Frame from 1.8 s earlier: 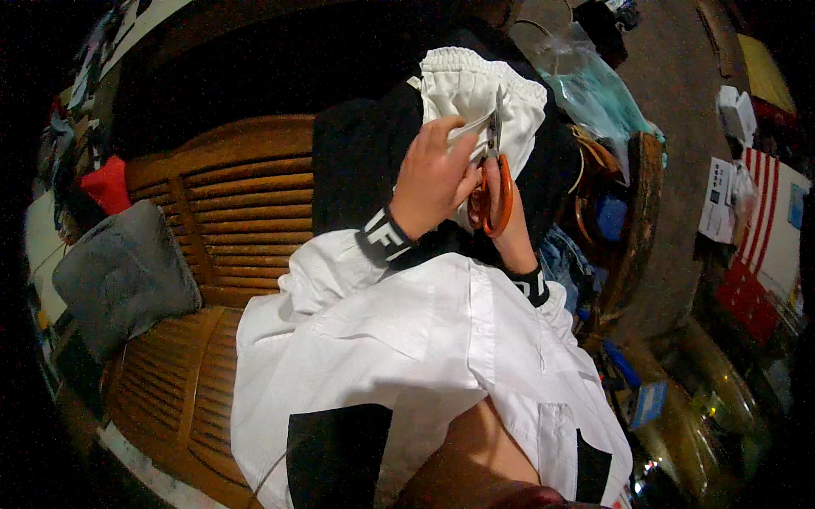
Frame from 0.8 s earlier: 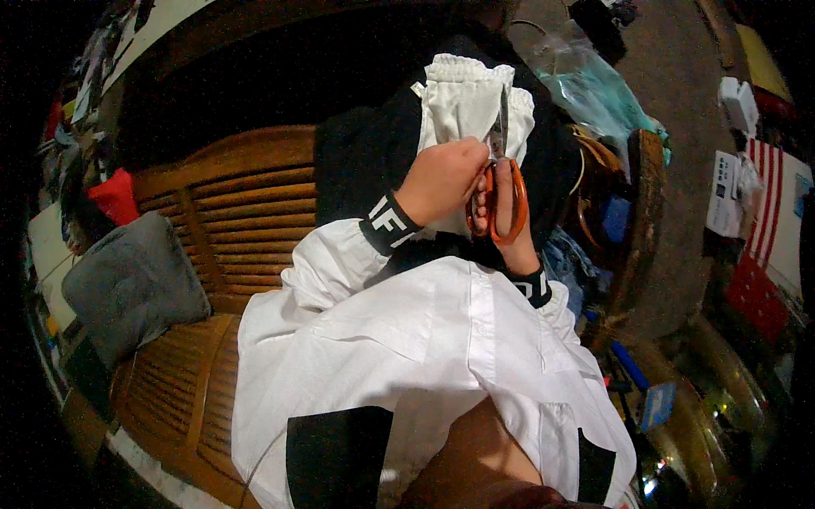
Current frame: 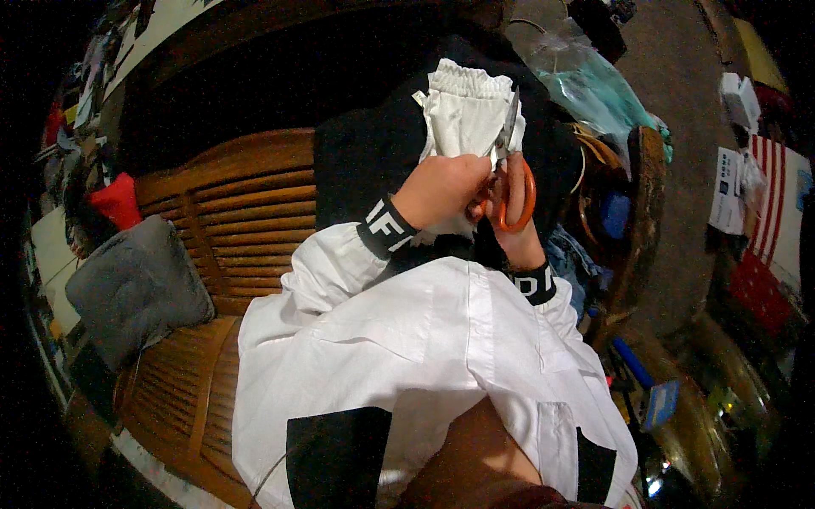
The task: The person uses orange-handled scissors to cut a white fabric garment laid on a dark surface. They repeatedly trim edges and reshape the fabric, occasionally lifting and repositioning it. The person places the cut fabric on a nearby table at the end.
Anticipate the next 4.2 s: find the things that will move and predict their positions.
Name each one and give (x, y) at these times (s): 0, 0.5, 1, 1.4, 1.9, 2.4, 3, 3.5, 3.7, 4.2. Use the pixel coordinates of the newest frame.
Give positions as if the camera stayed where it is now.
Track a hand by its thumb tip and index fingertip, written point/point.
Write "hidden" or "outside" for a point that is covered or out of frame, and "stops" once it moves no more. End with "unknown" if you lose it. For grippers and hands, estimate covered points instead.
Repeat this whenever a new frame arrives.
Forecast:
orange-handled scissors: (508, 168) (508, 165) (506, 178) (519, 156) (512, 162) (525, 151) (533, 146) (559, 143) (544, 158) (608, 151)
stack of white fabric pieces: (467, 121) (468, 117) (463, 114) (475, 124) (477, 121) (481, 129) (482, 128) (475, 136) (480, 139) (527, 108)
left hand: (478, 183)/(475, 175) (477, 190)/(475, 180) (469, 170)/(466, 165) (482, 195)/(477, 187) (488, 183)/(478, 183) (493, 201)/(480, 198) (489, 206)/(476, 204) (465, 190)/(458, 188) (474, 200)/(464, 193) (471, 180)/(478, 154)
right hand: (509, 170)/(489, 166) (504, 159)/(487, 172) (522, 164)/(483, 185) (493, 181)/(518, 140) (507, 150)/(491, 171) (523, 141)/(504, 146) (534, 141)/(513, 137) (557, 131)/(543, 148) (524, 143)/(519, 154) (581, 128)/(581, 110)

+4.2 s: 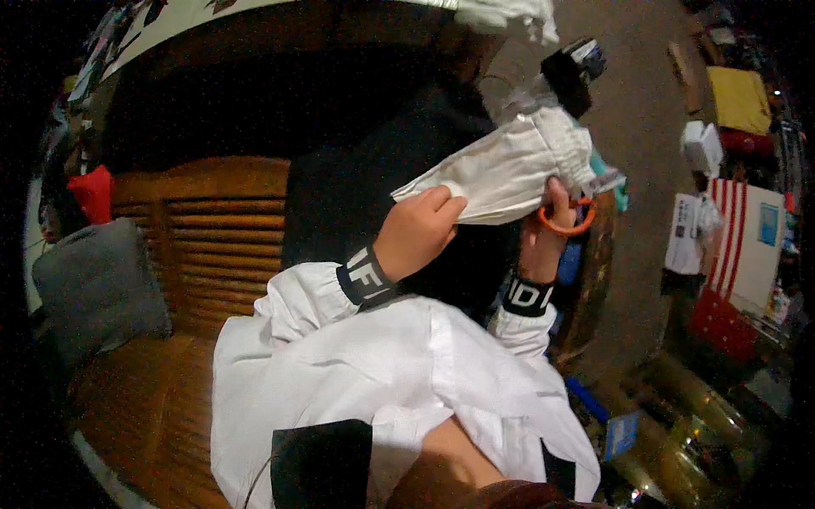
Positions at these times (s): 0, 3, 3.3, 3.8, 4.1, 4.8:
orange-handled scissors: (576, 206) (385, 314) stops
stack of white fabric pieces: (509, 168) (455, 46) (455, 46) (455, 46) (455, 46) (471, 33)
right hand: (552, 186)/(552, 170) outside (294, 508)/outside (384, 443)/(353, 424) (459, 94)/(458, 100) (472, 67)/(466, 70)

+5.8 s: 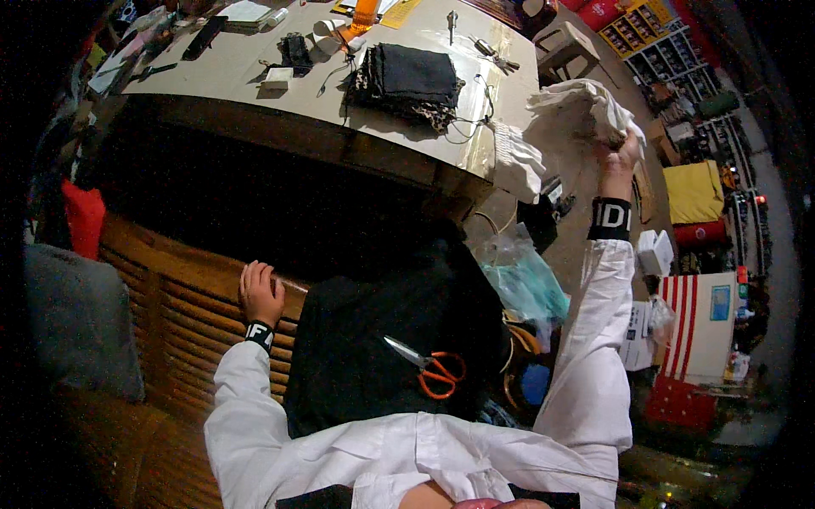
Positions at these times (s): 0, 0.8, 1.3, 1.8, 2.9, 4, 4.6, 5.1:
stack of white fabric pieces: (590, 107) (438, 7) (424, 67) outside (415, 64) stops
single white fabric piece with elastic band: (517, 163) (517, 163) (517, 163) (517, 163) (517, 163) (516, 169) (501, 161) (443, 59)
right hand: (624, 127)/(619, 119) (496, 41)/(493, 29) (474, 81)/(466, 86) outside (382, 69)/(401, 44) (525, 162)/(515, 160) (508, 177)/(511, 174) (479, 40)/(481, 40)

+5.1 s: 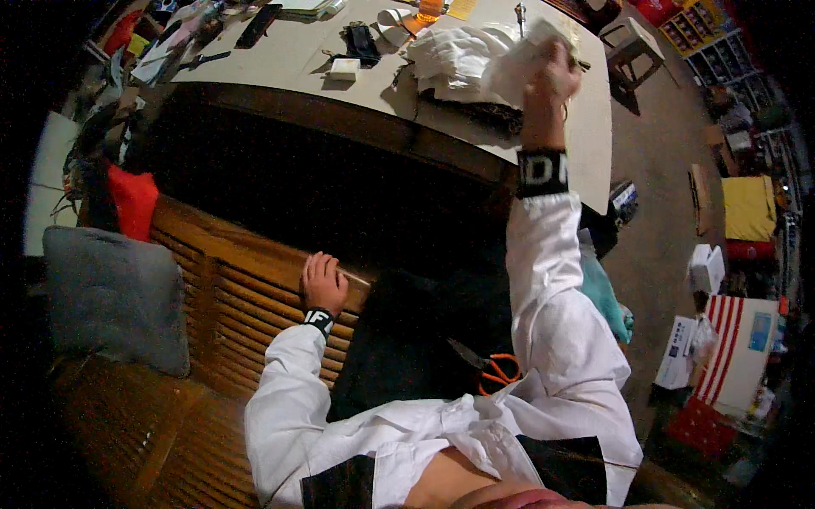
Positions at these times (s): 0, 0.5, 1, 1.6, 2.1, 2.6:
single white fabric piece with elastic band: (525, 64) (551, 110) (537, 212) (506, 70) (494, 81) (485, 72)
left hand: (339, 273)/(333, 260) (352, 266)/(349, 254) (506, 202)/(489, 177) (484, 39)/(467, 16) (507, 89)/(494, 64) (354, 238)/(346, 217)
right hand: (558, 43)/(560, 42) (582, 134)/(566, 115) (551, 177)/(518, 153) (536, 62)/(536, 65) (543, 134)/(551, 135) (579, 108)/(579, 107)

